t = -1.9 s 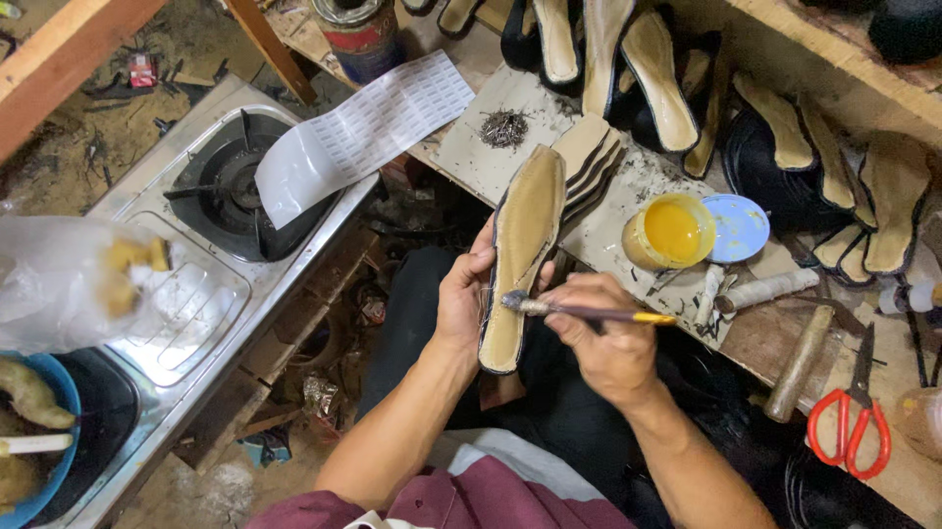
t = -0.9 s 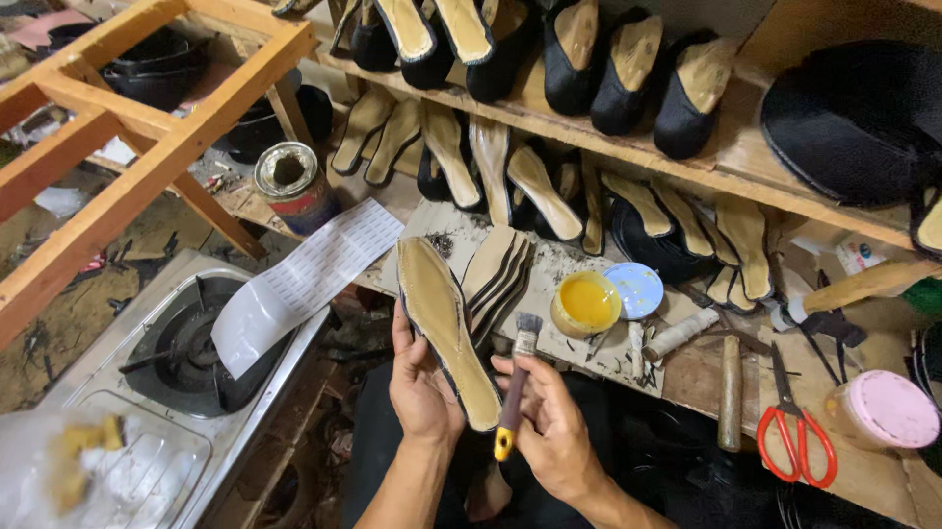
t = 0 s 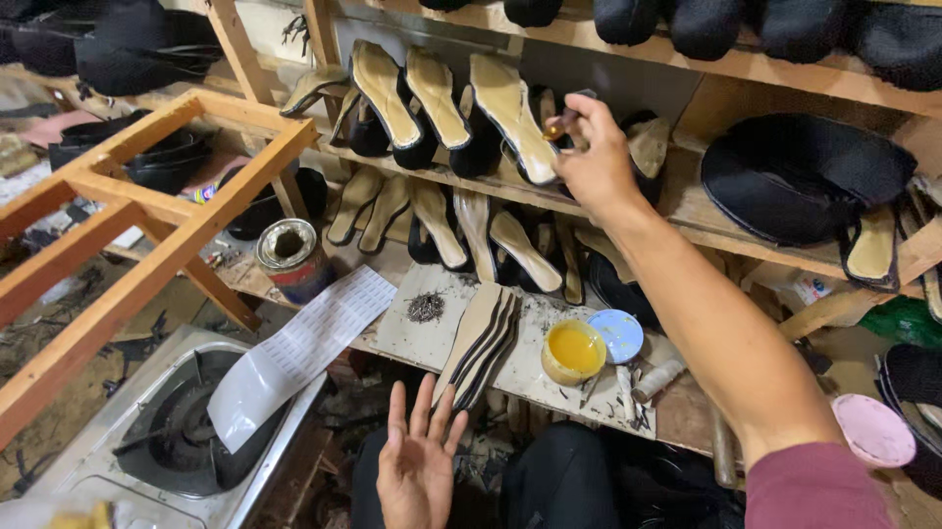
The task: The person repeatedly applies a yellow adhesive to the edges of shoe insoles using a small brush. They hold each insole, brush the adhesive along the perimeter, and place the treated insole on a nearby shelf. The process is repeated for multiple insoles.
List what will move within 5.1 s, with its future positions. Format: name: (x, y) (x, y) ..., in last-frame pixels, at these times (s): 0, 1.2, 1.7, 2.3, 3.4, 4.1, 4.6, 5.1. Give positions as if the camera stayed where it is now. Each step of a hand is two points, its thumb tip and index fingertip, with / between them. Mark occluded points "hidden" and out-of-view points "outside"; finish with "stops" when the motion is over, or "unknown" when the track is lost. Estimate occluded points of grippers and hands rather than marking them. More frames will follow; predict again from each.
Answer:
small brush with brown and yellow handle: (568, 118) (564, 110) (591, 120) (570, 385) (599, 360) (619, 346) (618, 332) (623, 344)
stack of tan insoles: (480, 342) (480, 342) (480, 342) (480, 342) (548, 392) (490, 437) (506, 434) (497, 423)
tan insole with black edge: hidden hidden hidden hidden hidden (478, 468) (488, 466) (490, 451)
left hand: (395, 422)/(397, 386) (398, 427)/(414, 395) (388, 423)/(414, 421) (491, 398)/(461, 342) (536, 520)/(493, 427) (473, 487)/(471, 455) (481, 477)/(486, 450) (478, 463)/(482, 431)
right hand: (553, 158)/(566, 97) (559, 143)/(569, 89) (581, 143)/(590, 101) (562, 396)/(564, 362) (554, 391)/(591, 337) (606, 351)/(607, 344) (601, 341)/(605, 338) (610, 352)/(606, 347)

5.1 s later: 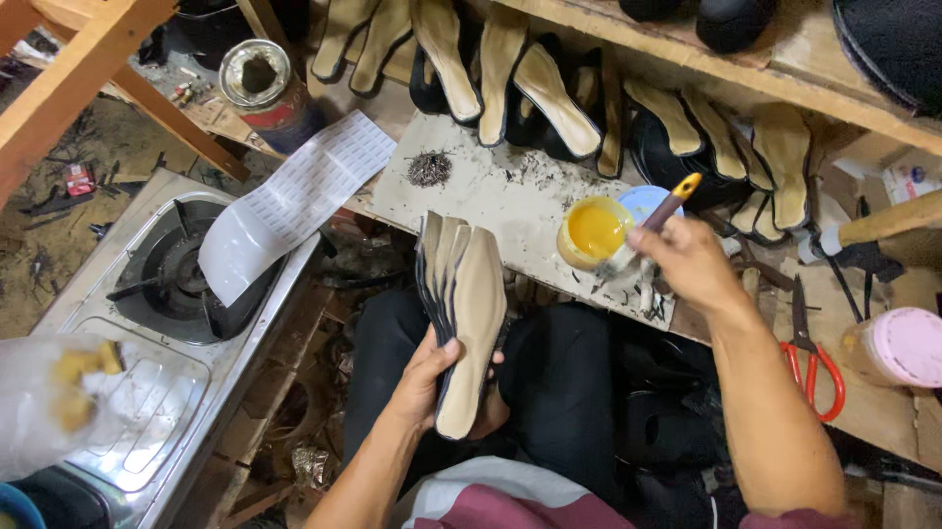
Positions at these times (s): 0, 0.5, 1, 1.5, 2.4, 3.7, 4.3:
small brush with brown and yellow handle: (649, 225) (591, 234) (518, 328) (567, 292) (638, 232) (537, 276) (513, 337)
stack of tan insoles: (461, 316) (491, 312) (460, 272) (387, 263) (458, 297) (459, 262) (420, 236)
tan insole with black edge: (474, 329) (503, 331) (481, 290) (411, 278) (470, 320) (482, 289) (458, 251)
left hand: (457, 341)/(469, 307) (490, 351)/(503, 316) (449, 301)/(474, 276) (404, 298)/(410, 263) (442, 336)/(476, 300) (461, 304)/(476, 260) (443, 274)/(437, 227)
right hand: (631, 234)/(627, 227) (554, 246)/(564, 234) (497, 351)/(502, 333) (545, 313)/(550, 301) (615, 252)/(608, 243) (520, 295)/(520, 286) (503, 356)/(497, 332)

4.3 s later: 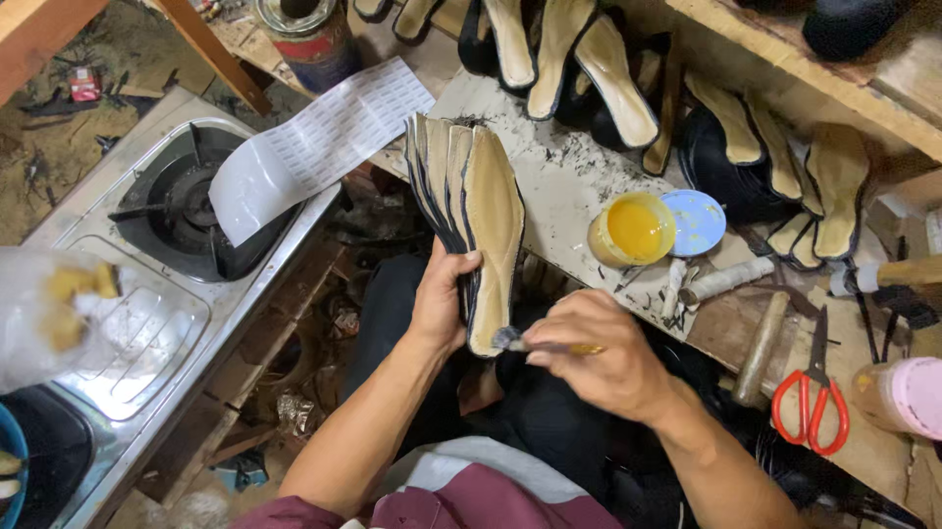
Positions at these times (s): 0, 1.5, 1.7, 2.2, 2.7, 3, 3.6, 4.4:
small brush with brown and yellow handle: (548, 345) (684, 239) (670, 236) (623, 282) (586, 321) (522, 369) (569, 343) (583, 307)
stack of tan insoles: (468, 223) (416, 232) (425, 239) (468, 227) (458, 222) (454, 222) (441, 241) (408, 225)
tan insole with black edge: (493, 238) (445, 244) (450, 256) (495, 242) (484, 234) (480, 234) (470, 255) (443, 243)
left hand: (475, 262)/(473, 209) (431, 269)/(425, 223) (436, 275)/(432, 229) (476, 263)/(467, 212) (472, 256)/(456, 209) (471, 259)/(453, 212) (454, 282)/(442, 229) (439, 272)/(428, 224)
right hand: (532, 363)/(531, 339) (655, 245)/(662, 237) (653, 239)/(660, 236) (599, 294)/(597, 278) (554, 322)/(559, 308) (514, 380)/(515, 363) (538, 353)/(543, 336) (565, 309)/(568, 283)

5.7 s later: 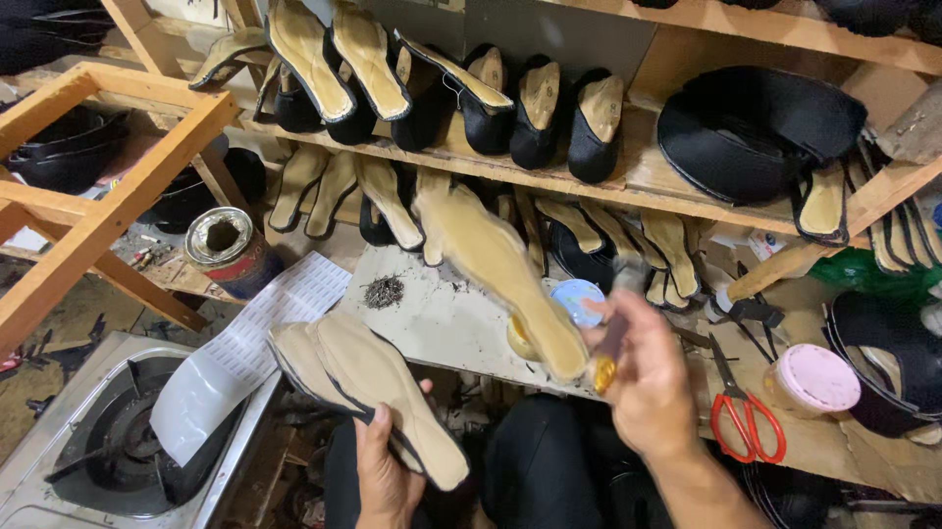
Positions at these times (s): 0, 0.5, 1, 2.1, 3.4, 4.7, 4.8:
small brush with brown and yellow handle: (615, 331) (664, 112) (616, 75) (595, 104) (575, 313) (494, 415) (490, 433)
stack of tan insoles: (368, 389) (373, 433) (381, 434) (389, 439) (418, 428) (439, 398) (431, 391)
tan insole with black edge: (503, 276) (546, 101) (517, 91) (503, 82) hidden hidden hidden
tan insole with black edge: (391, 397) (394, 437) (398, 436) (404, 442) (433, 442) (456, 410) (447, 403)
left hand: (382, 406)/(379, 371) (387, 446)/(377, 411) (389, 455)/(384, 418) (397, 456)/(393, 422) (427, 452)/(434, 424) (428, 418)/(445, 389) (433, 419)/(434, 380)
right hand: (591, 369)/(618, 295) (629, 171)/(666, 87) (595, 126)/(620, 51) (584, 135)/(593, 84) (569, 322)/(569, 316) (480, 442)/(480, 426) (475, 459)/(476, 439)

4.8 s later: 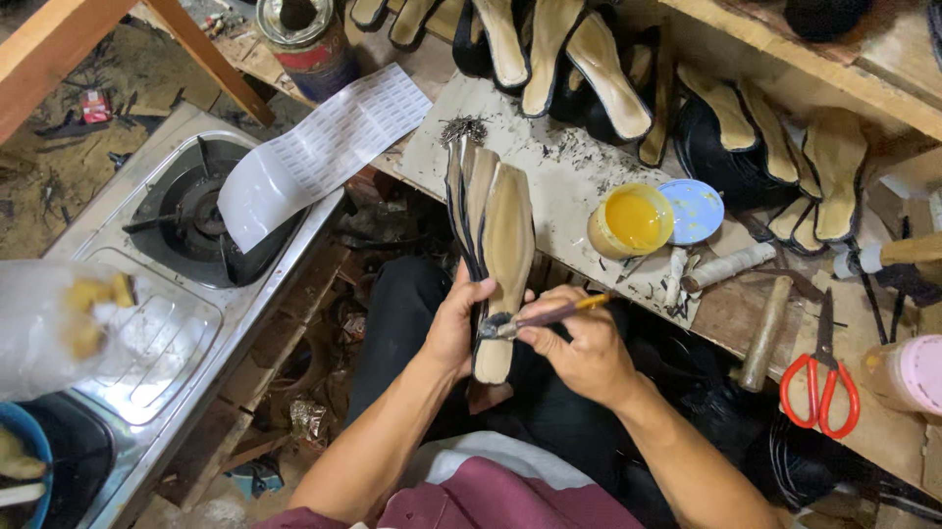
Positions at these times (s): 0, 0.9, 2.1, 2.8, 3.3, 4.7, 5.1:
small brush with brown and yellow handle: (545, 314) (672, 207) (574, 295) (574, 298) (517, 364) (603, 259) (551, 304)
stack of tan insoles: (490, 253) (447, 260) (495, 271) (482, 241) (468, 219) (438, 240) (411, 212)
tan insole with black edge: (503, 270) (460, 277) (503, 295) (497, 260) (486, 230) (464, 263) (456, 226)
left hand: (486, 282)/(495, 242) (447, 291)/(452, 245) (485, 305)/(504, 256) (480, 268)/(484, 223) (477, 250)/(469, 201) (455, 279)/(455, 239) (472, 266)/(457, 221)
right hand: (520, 335)/(527, 316) (650, 211)/(660, 205) (559, 312)/(558, 299) (545, 307)/(550, 290) (506, 362)/(504, 345) (575, 266)/(583, 251) (532, 339)/(562, 277)

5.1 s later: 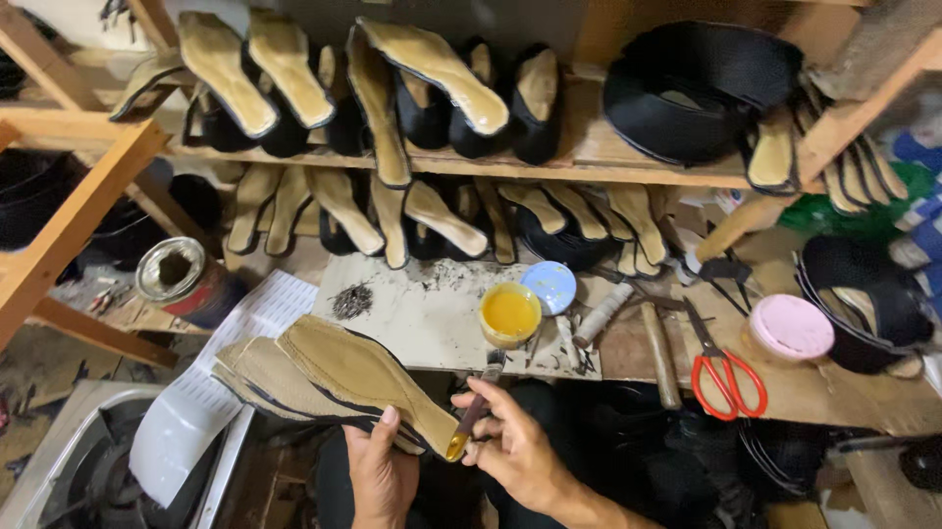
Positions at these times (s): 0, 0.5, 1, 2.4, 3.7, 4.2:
small brush with brown and yellow handle: (474, 411) (566, 363) (621, 109) (593, 83) (517, 301) (542, 312)
stack of tan insoles: (321, 389) (327, 417) (352, 449) (378, 451) (406, 442) (420, 435)
tan insole with black edge: (368, 382) (441, 315) (522, 78) (544, 138) stops
left hand: (391, 411)/(367, 377) (356, 434)/(349, 392) (380, 466)/(370, 425) (399, 469)/(398, 435) (412, 466)/(424, 435) (427, 467)/(433, 431)
right hand: (471, 451)/(473, 383) (542, 391)/(558, 327) (595, 149)/(620, 80) (569, 128)/(590, 60) (511, 313)/(514, 309) (536, 315)/(530, 320)

